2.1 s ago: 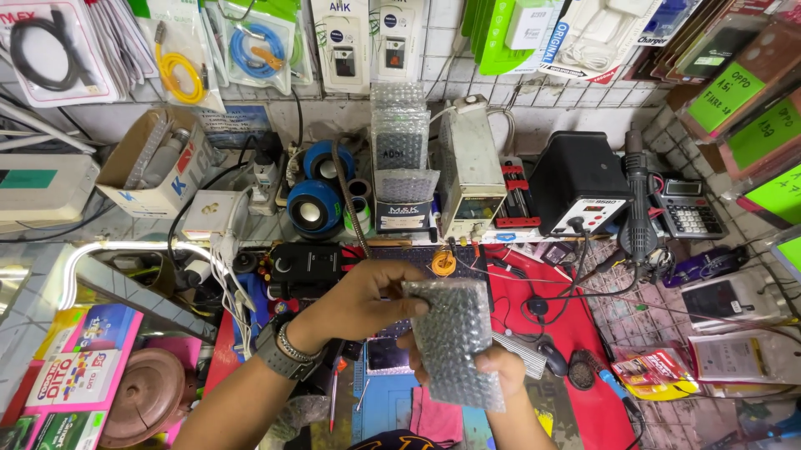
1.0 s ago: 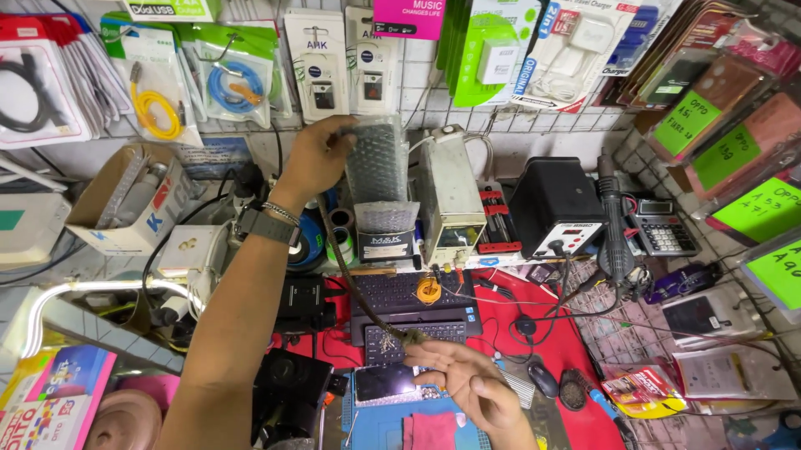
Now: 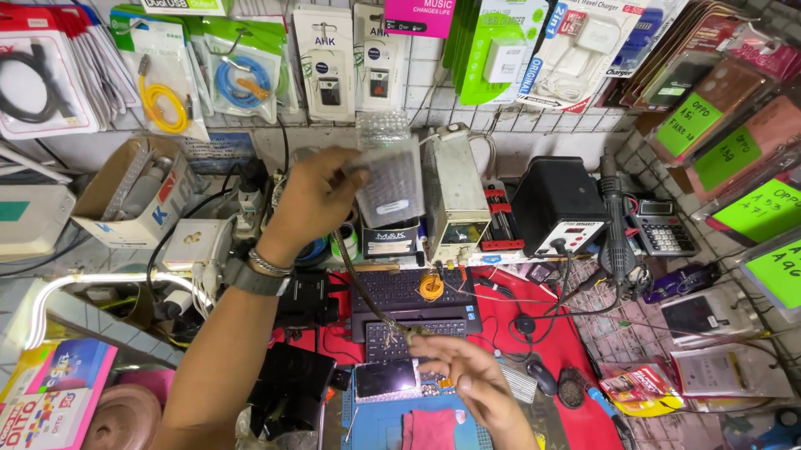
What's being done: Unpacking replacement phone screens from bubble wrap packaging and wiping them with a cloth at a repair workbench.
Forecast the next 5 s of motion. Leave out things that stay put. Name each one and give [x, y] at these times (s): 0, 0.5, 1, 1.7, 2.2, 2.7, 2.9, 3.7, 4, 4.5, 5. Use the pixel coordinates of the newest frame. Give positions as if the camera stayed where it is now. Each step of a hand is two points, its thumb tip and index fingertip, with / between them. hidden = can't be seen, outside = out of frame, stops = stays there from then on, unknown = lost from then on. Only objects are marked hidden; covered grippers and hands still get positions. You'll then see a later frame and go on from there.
bubble-wrapped phone screen: [391, 182] [391, 201] stops
labelled bubble wrap screen pouch: [390, 183] [431, 351] [424, 375] [431, 380] [423, 365] [418, 343] [417, 344] [446, 343] [447, 346] [437, 345] [427, 334]
replacement phone screen with pale backing: hidden hidden hidden [414, 316] hidden hidden hidden [398, 296] [397, 295] [399, 302] [403, 310]
left hand: [365, 174]/[373, 165] [417, 299]/[434, 281] [405, 320]/[408, 324] [406, 292]/[403, 305] [389, 327]/[406, 326] [379, 317]/[386, 328] [386, 326]/[370, 344] [345, 253]/[345, 267] [342, 251]/[343, 264] [349, 258]/[349, 270] [360, 267]/[361, 280]
right hand: [456, 378]/[427, 342] [478, 359]/[387, 349] [461, 382]/[385, 400] [475, 399]/[388, 409] [416, 420]/[424, 351] [419, 391]/[456, 331] [419, 391]/[454, 326] [440, 387]/[479, 331] [442, 388]/[480, 328] [435, 388]/[479, 322] [426, 382]/[471, 316]

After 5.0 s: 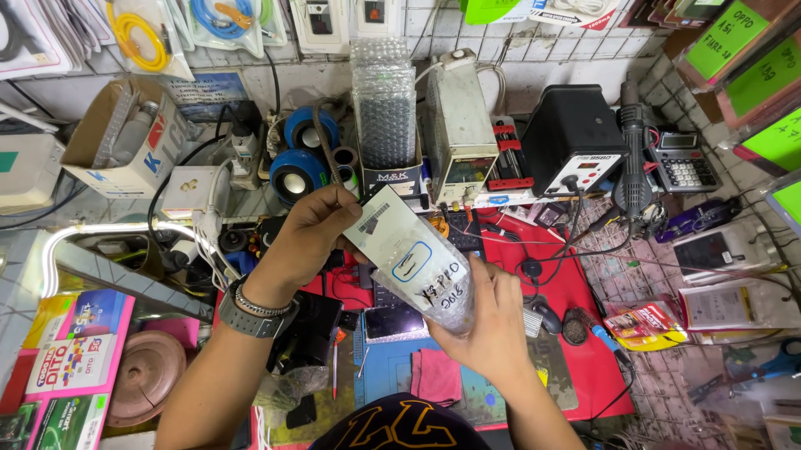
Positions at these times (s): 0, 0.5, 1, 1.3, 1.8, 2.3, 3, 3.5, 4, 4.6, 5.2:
labelled bubble wrap screen pouch: [429, 275] [417, 270] [428, 282] [446, 293] [415, 286] [406, 213] [388, 103] [391, 124] [387, 131] stops
pink cloth: [437, 376] [437, 376] [437, 376] [437, 376] [437, 376] [437, 376] [437, 376] [437, 376] [437, 376] [431, 380] [421, 401]
left hand: [358, 207]/[358, 220] [372, 232]/[372, 239] [388, 240]/[402, 250] [401, 257]/[406, 227] [382, 238]/[390, 229] [376, 181]/[378, 179] [376, 58]/[379, 48] [381, 88]/[385, 83] [378, 172]/[369, 144] outside outside
right hand: [429, 321]/[474, 255] [423, 317]/[466, 256] [420, 337]/[428, 273] [481, 314]/[402, 313] [436, 333]/[419, 300] [443, 305]/[431, 280] [461, 323]/[444, 303] [455, 328]/[434, 311] [427, 344]/[423, 342] [433, 382]/[444, 346] [413, 397]/[423, 387]

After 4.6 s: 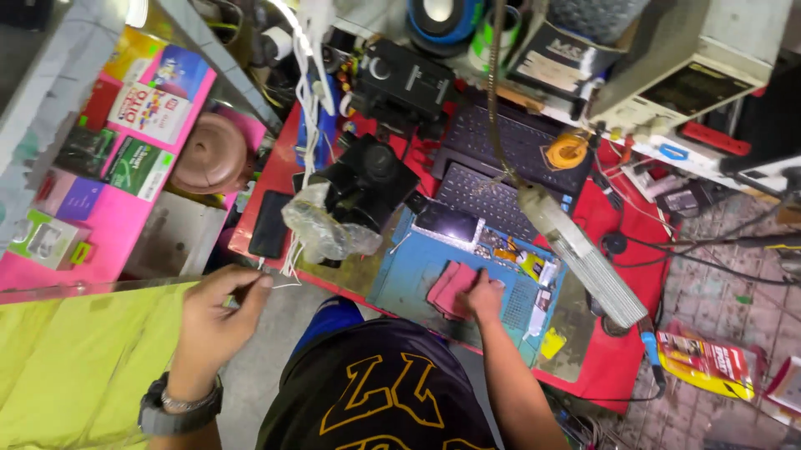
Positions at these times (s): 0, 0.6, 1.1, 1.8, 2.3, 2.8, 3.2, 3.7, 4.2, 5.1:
pink cloth: [456, 290] [441, 305] [408, 301] [400, 334] outside [742, 72] outside outside outside outside
left hand: [264, 280]/[268, 286] [314, 286]/[311, 284] [395, 281]/[409, 272] [458, 326]/[430, 322] [617, 123]/[616, 93] [677, 79]/outside [695, 89]/[730, 0] [698, 92]/[721, 10] [684, 94]/[722, 8] [700, 93]/[732, 6]
right hand: [458, 293]/[484, 268] [438, 299]/[449, 294] [427, 305]/[429, 296] [409, 375]/[443, 283] outside [694, 133]/[724, 65] outside [768, 28]/[745, 15] [733, 16]/[712, 4] outside/[749, 13]

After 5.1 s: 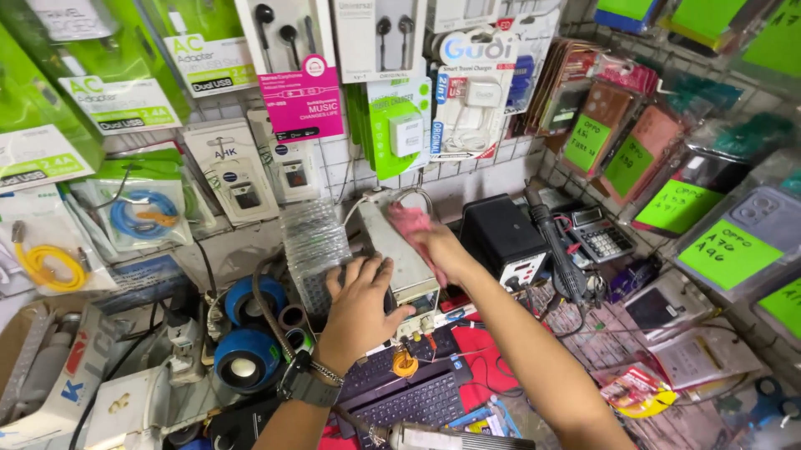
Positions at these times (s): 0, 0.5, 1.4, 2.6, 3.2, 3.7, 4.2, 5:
pink cloth: [414, 231] [448, 278] [423, 265] [426, 338] [443, 323] [458, 344] [490, 346] [488, 381]
left hand: [414, 309]/[390, 265] [413, 308]/[390, 261] [421, 212]/[399, 240] [413, 293]/[396, 264] [404, 301]/[401, 266] [409, 301]/[402, 268] [401, 313]/[397, 276] [472, 421]/[458, 375]
right hand: [410, 239]/[407, 247] [441, 268]/[438, 271] [366, 303]/[369, 279] [417, 379]/[399, 368] [455, 333]/[429, 316] [466, 342]/[443, 325] [500, 341]/[485, 325] [481, 378]/[480, 357]

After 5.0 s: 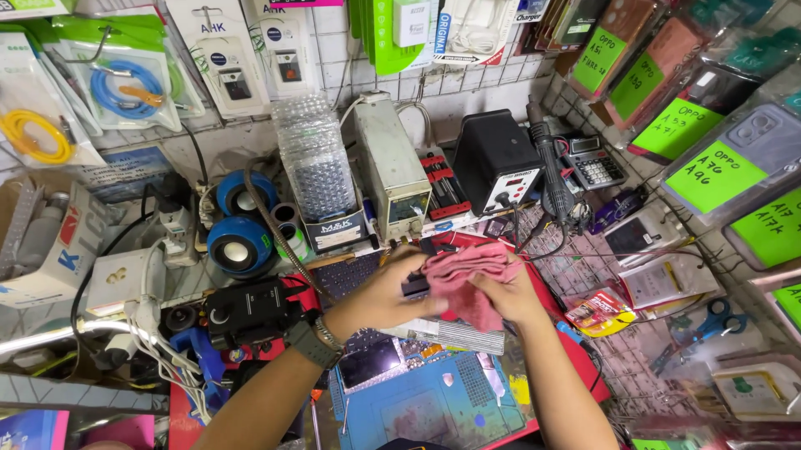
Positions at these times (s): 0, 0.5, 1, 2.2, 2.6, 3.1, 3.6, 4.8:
pink cloth: [469, 280] [443, 255] [428, 254] [454, 253] [499, 251] [497, 261] [506, 252] [498, 140]
left hand: [451, 303]/[442, 270] [402, 223]/[396, 181] [410, 236]/[397, 181] [409, 240]/[397, 184] [413, 243]/[397, 182] [410, 243]/[398, 183] [408, 244]/[397, 183] [399, 246]/[395, 186]
right hand: [463, 277]/[464, 259] [436, 254]/[440, 238] [424, 244]/[424, 228] [444, 253]/[448, 238] [484, 243]/[491, 235] [481, 256]/[489, 247] [499, 253]/[499, 245] [473, 161]/[470, 144]

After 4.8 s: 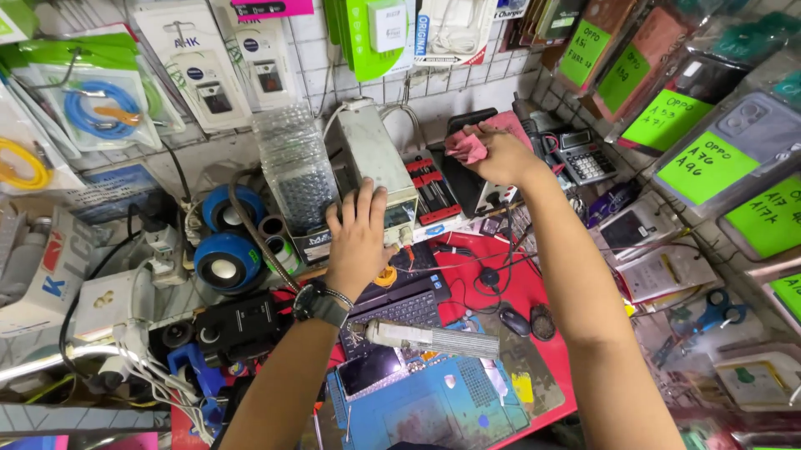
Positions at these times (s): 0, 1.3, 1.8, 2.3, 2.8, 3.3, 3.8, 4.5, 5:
pink cloth: [486, 139] [487, 145] [550, 226] [479, 233] [486, 248] [470, 260] [506, 201] [515, 198] [513, 211]
left hand: [390, 251]/[382, 191] [382, 242]/[383, 193] [400, 237]/[386, 197] [480, 199]/[495, 167] [481, 193]/[495, 168] [479, 190]/[496, 170] [483, 187]/[494, 172] stops
right hand: [461, 161]/[457, 144] [455, 196]/[461, 182] [551, 229]/[561, 219] [475, 245]/[477, 226] [476, 251]/[483, 236] [461, 251]/[468, 231] [497, 216]/[501, 193] [510, 219]/[517, 192] [511, 236]/[515, 203]

